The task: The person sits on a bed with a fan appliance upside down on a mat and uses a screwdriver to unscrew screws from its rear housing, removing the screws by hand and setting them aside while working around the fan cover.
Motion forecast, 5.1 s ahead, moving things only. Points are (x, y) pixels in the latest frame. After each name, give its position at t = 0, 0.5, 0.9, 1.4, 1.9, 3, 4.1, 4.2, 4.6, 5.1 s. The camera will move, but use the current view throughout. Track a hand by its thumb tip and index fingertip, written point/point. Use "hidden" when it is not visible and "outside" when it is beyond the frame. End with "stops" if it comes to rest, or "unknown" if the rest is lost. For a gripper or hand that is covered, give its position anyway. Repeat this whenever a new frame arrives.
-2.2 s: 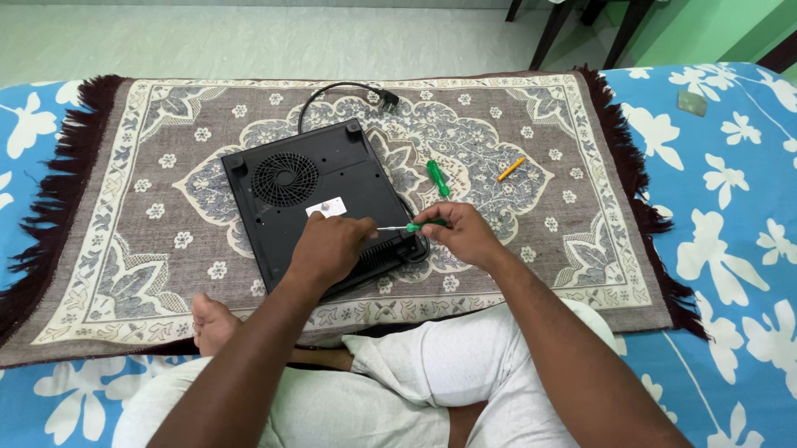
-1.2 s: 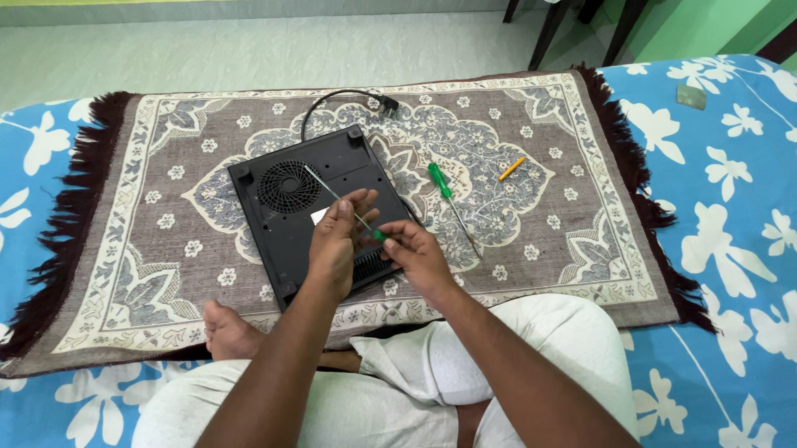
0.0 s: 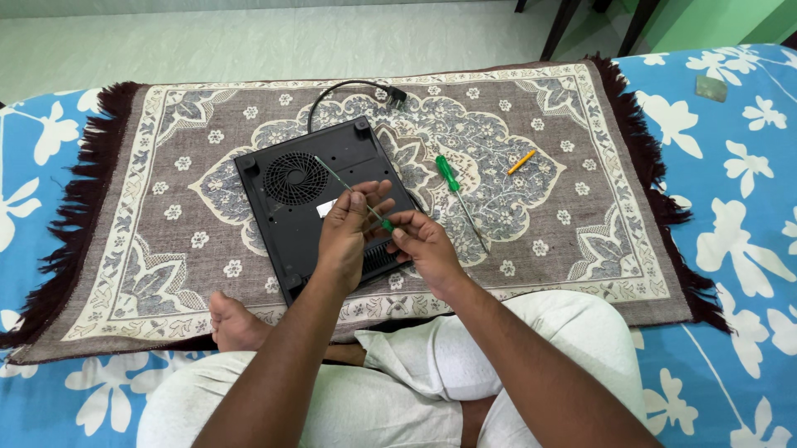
short green-handled screwdriver: (384, 223) (391, 220) (388, 219) (396, 224) (436, 201) (448, 214) (443, 222) (441, 222) (433, 223) (430, 224)
left hand: (358, 192)/(376, 188) (385, 205)/(402, 201) (347, 183)/(357, 181) (375, 202)/(381, 203) (386, 208)/(392, 210) (398, 263)/(398, 218) (420, 231)/(422, 213) (419, 231)/(424, 216) (437, 235)/(420, 224) (438, 236)/(421, 219)
right hand: (394, 231)/(388, 222) (400, 228)/(393, 220) (399, 228)/(392, 220) (404, 231)/(398, 223) (440, 198)/(443, 198) (434, 220)/(438, 217) (419, 232)/(457, 232) (419, 231)/(454, 231) (430, 233)/(443, 226) (436, 233)/(433, 222)

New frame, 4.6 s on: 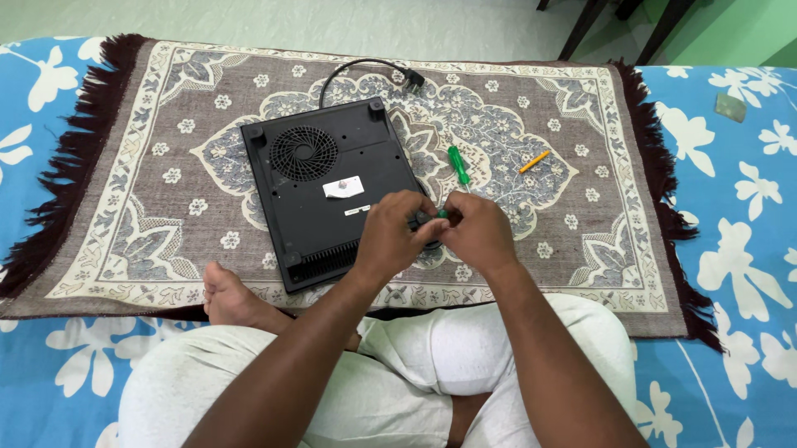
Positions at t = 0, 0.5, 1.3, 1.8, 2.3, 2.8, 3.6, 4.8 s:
left hand: (444, 227)/(428, 214) (446, 228)/(429, 209) (443, 223)/(449, 211) (431, 222)/(449, 209) (434, 220)/(450, 208) (435, 221)/(450, 209) (446, 227)/(435, 210) (440, 225)/(439, 210)
right hand: (436, 224)/(449, 218) (442, 224)/(440, 214) (441, 228)/(432, 217) (434, 226)/(429, 218) (434, 226)/(429, 214) (433, 227)/(430, 219) (439, 222)/(447, 219) (427, 225)/(434, 221)

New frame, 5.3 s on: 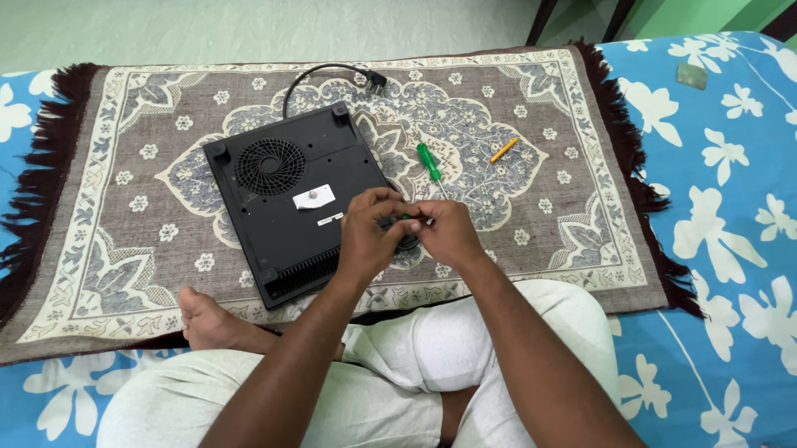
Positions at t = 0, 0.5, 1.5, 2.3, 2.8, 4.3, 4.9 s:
black induction cooktop with fan vent: (309, 199) (309, 199) (308, 201) (311, 198) (322, 189) (344, 180) (343, 182)
short green-handled screwdriver: (411, 218) (419, 219) (474, 215) (469, 223) stops
left hand: (417, 227)/(414, 209) (418, 226)/(426, 213) (383, 233)/(373, 202) (262, 222)/(222, 220) (296, 229)/(238, 230) (346, 222)/(287, 209) (341, 220)/(281, 214)
right hand: (408, 222)/(401, 212) (410, 223)/(420, 217) (467, 218)/(474, 209) (471, 198)/(480, 197) (438, 212)/(438, 207) (413, 253)/(406, 247) (494, 211)/(493, 211)

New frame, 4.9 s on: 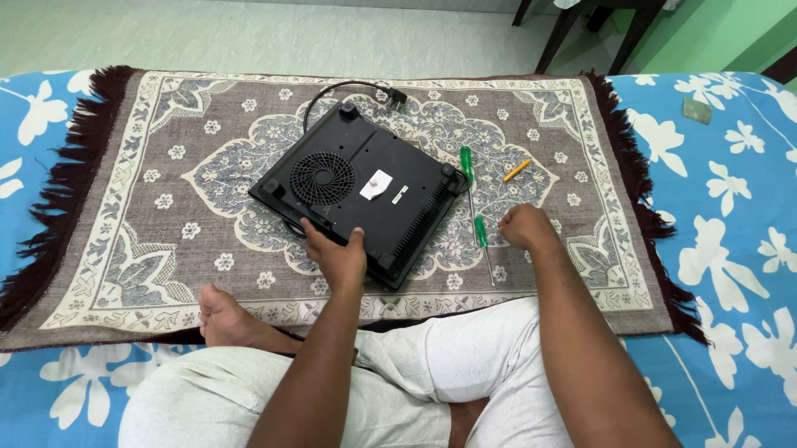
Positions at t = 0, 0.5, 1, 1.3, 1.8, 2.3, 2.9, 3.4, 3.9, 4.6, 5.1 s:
black induction cooktop with fan vent: (360, 192) (359, 191) (359, 194) (361, 193) (375, 201) (381, 211) (375, 209) (375, 206) (379, 209) stops
left hand: (356, 229)/(298, 220) (305, 202)/(257, 195) (267, 181)/(248, 171) (270, 187)/(258, 184) (316, 245)/(300, 255) (314, 240)/(303, 241) (313, 216)/(309, 222) (322, 212)/(319, 221) (320, 217)/(312, 218) (321, 247)/(303, 247) (322, 252)/(300, 252)
right hand: (503, 229)/(502, 229) (451, 260)/(441, 239) (440, 291)/(409, 276) (414, 313)/(387, 298) (471, 267)/(452, 260) (415, 273)/(412, 268) (337, 283)/(330, 283) (336, 285)/(340, 283) (340, 296)/(331, 283) (375, 289)/(364, 258) (377, 296)/(376, 283)

